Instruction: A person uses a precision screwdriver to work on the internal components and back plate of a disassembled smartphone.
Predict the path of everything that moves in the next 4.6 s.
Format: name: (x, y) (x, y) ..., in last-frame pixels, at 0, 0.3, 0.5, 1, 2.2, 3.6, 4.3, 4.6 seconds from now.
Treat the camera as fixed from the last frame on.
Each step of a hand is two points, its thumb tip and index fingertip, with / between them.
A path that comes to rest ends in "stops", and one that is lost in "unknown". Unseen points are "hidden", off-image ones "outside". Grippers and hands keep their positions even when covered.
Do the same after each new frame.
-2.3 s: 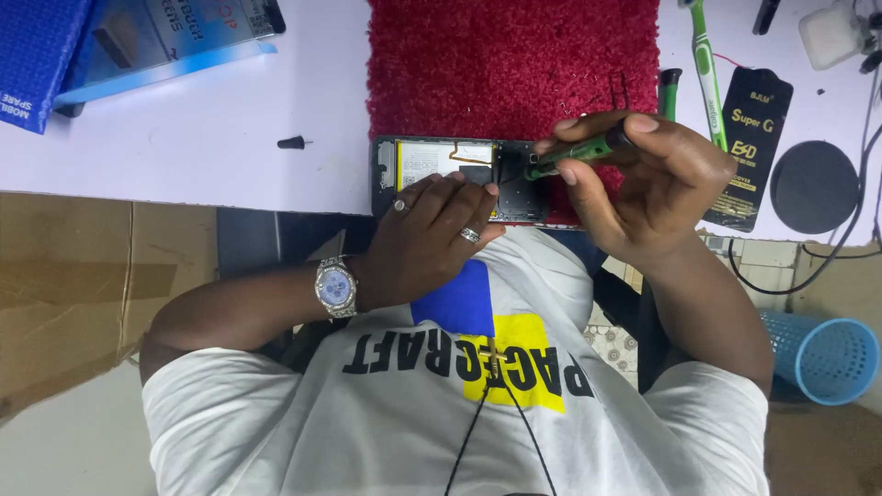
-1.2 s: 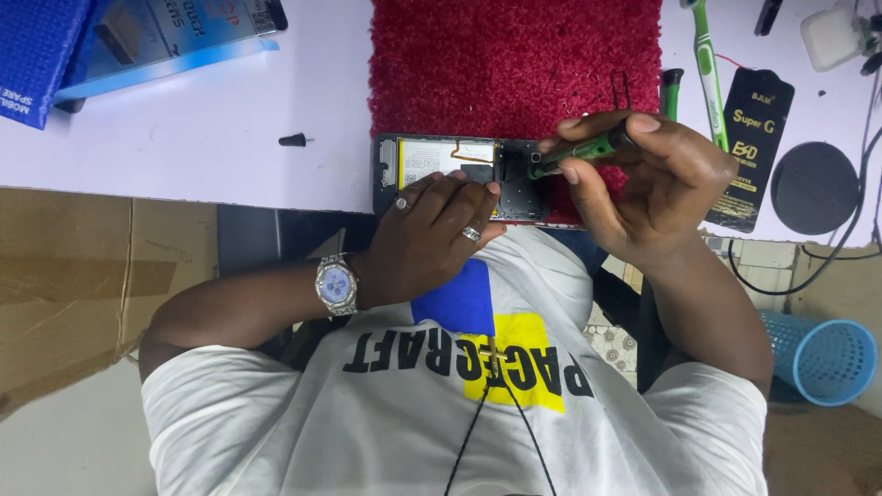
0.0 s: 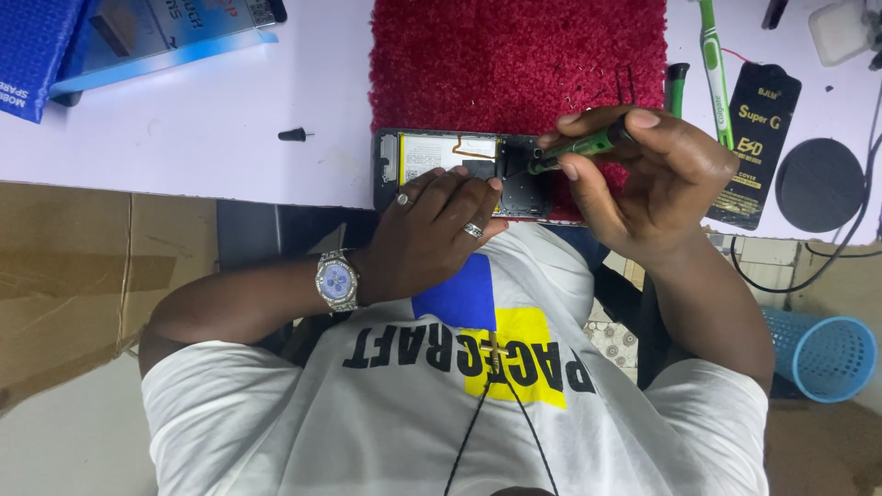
green precision screwdriver with black cap: (576, 147) (570, 152) (581, 161) (561, 150) (557, 162) (686, 36) stops
left hand: (507, 220)/(498, 187) (506, 221)/(499, 187) (497, 217)/(499, 190) (482, 210)/(495, 201) (492, 222)/(489, 201) stops
right hand: (570, 160)/(631, 114) (561, 174)/(625, 117) (537, 176)/(560, 151) (548, 170)/(551, 122) (533, 190)/(549, 124) (646, 32)/outside (653, 29)/outside (654, 28)/outside

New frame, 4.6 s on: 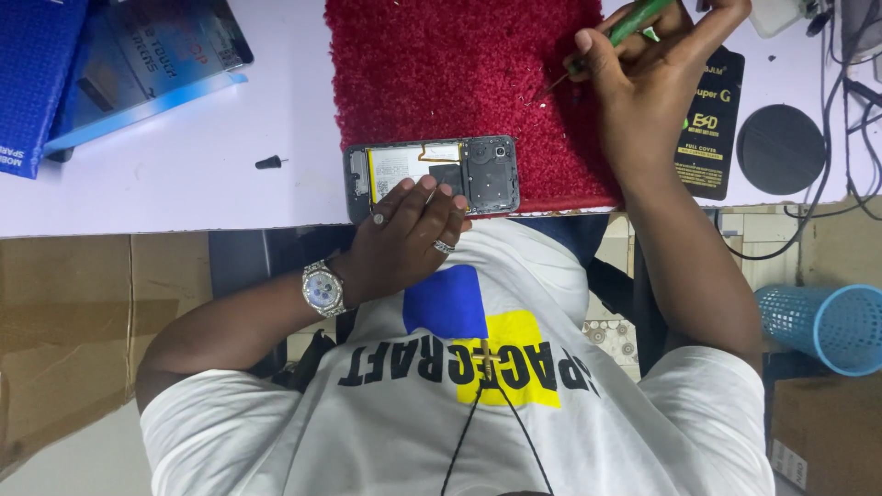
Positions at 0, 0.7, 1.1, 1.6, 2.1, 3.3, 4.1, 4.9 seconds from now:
green precision screwdriver with black cap: (617, 32) (582, 76) (531, 115) (522, 119) (523, 120) (524, 121) (513, 220) (490, 195)
right hand: (588, 25)/outside (547, 82)/(637, 31) (504, 124)/(565, 64) (495, 128)/(555, 66) (495, 130)/(554, 68) (496, 130)/(557, 69) (507, 240)/(548, 224) (494, 226)/(483, 193)

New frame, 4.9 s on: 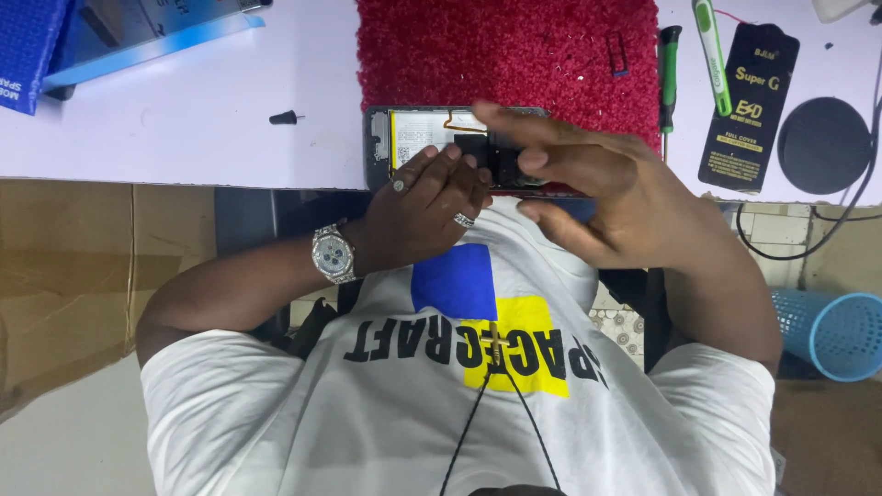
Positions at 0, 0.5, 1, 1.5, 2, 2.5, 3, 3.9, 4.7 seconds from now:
green precision screwdriver with black cap: (526, 171) (530, 180) (538, 177) (551, 170) (544, 170) (553, 165) (546, 233) (638, 186) (679, 13)
left hand: (485, 198)/(487, 178) (479, 200)/(486, 180) (476, 195)/(486, 177) (486, 199)/(488, 178) (485, 197)/(487, 176) (489, 195)/(489, 177) (487, 187)/(482, 179) (486, 185)/(504, 182) (484, 181)/(507, 176)
right hand: (526, 205)/(520, 168) (500, 219)/(529, 172) (505, 218)/(550, 169) (507, 205)/(551, 137) (510, 201)/(540, 147) (526, 177)/(540, 103) (517, 198)/(516, 181) (591, 167)/(600, 137) (634, 16)/outside

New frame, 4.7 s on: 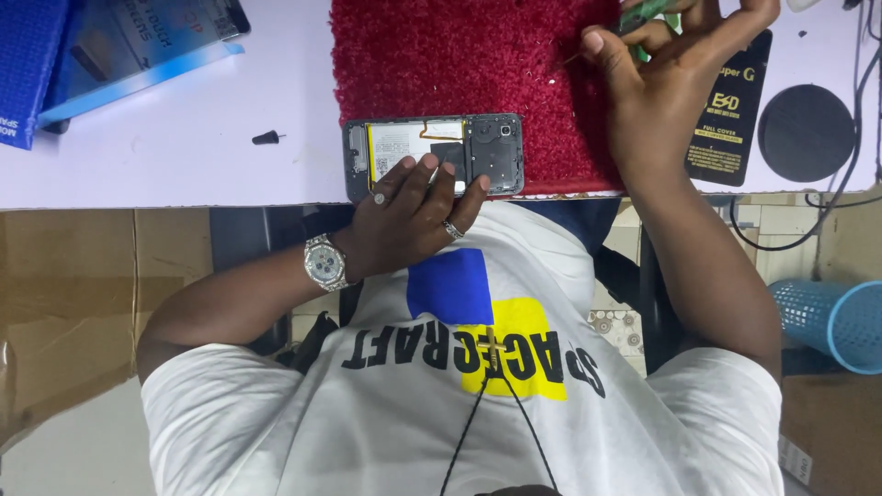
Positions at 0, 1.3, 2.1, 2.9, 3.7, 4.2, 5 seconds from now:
green precision screwdriver with black cap: (634, 17) (646, 53) (605, 146) (606, 144) (570, 171) (563, 180) (568, 150)
right hand: (594, 22)/outside (594, 60)/(745, 30) (564, 165)/(681, 115) (564, 162)/(682, 114) (540, 203)/(624, 152) (521, 218)/(562, 161) (542, 199)/(573, 85)

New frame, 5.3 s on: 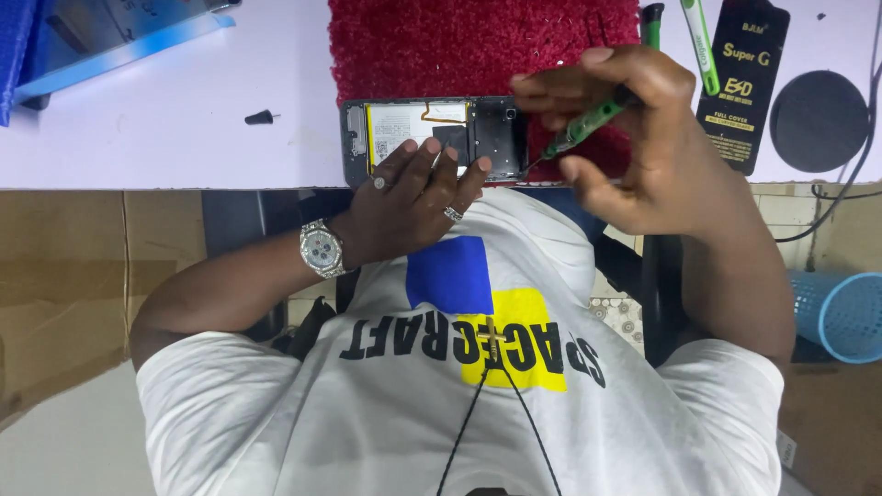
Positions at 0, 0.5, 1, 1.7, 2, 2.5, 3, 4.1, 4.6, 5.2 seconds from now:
green precision screwdriver with black cap: (582, 127) (580, 137) (669, 27) (637, 53) (578, 98) (561, 109) (566, 115) (599, 118) (592, 121) (545, 169)
left hand: (482, 183)/(485, 165) (479, 188)/(485, 165) (473, 182)/(486, 165) (477, 188)/(484, 164) (489, 201)/(477, 161) (477, 186)/(474, 183) stops
right hand: (561, 159)/(587, 71) (530, 180)/(579, 69) (626, 12)/outside (602, 43)/outside (536, 102)/(615, 16) (519, 121)/(597, 28) (524, 129)/(608, 33) (558, 109)/(652, 37) (551, 117)/(636, 42) (518, 200)/(550, 128)

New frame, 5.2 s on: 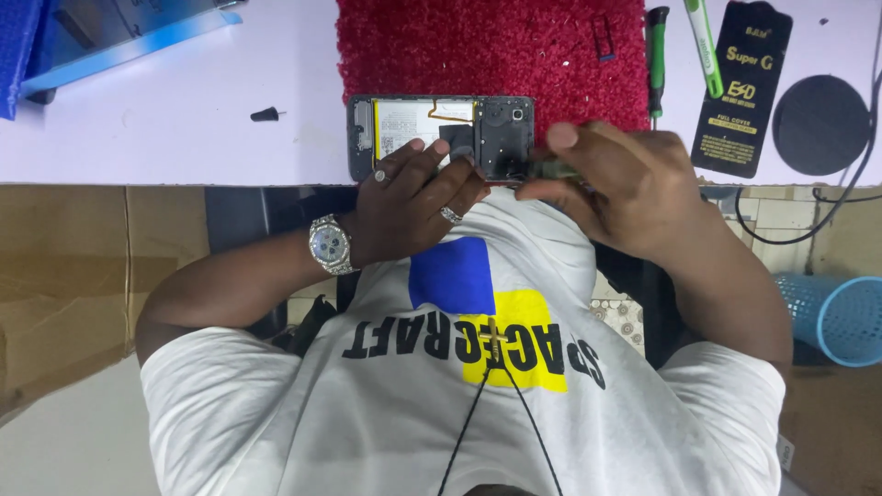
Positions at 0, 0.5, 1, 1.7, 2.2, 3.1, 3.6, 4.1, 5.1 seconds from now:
green precision screwdriver with black cap: (551, 169) (563, 147) (564, 149) (557, 162) (569, 141) (676, 344) outside outside (634, 53)
right hand: (523, 200)/(558, 129) (520, 179)/(550, 108) (536, 177)/(550, 124) (514, 201)/(569, 118) (529, 162)/(576, 77) (632, 373)/(590, 357) outside outside (605, 47)/outside

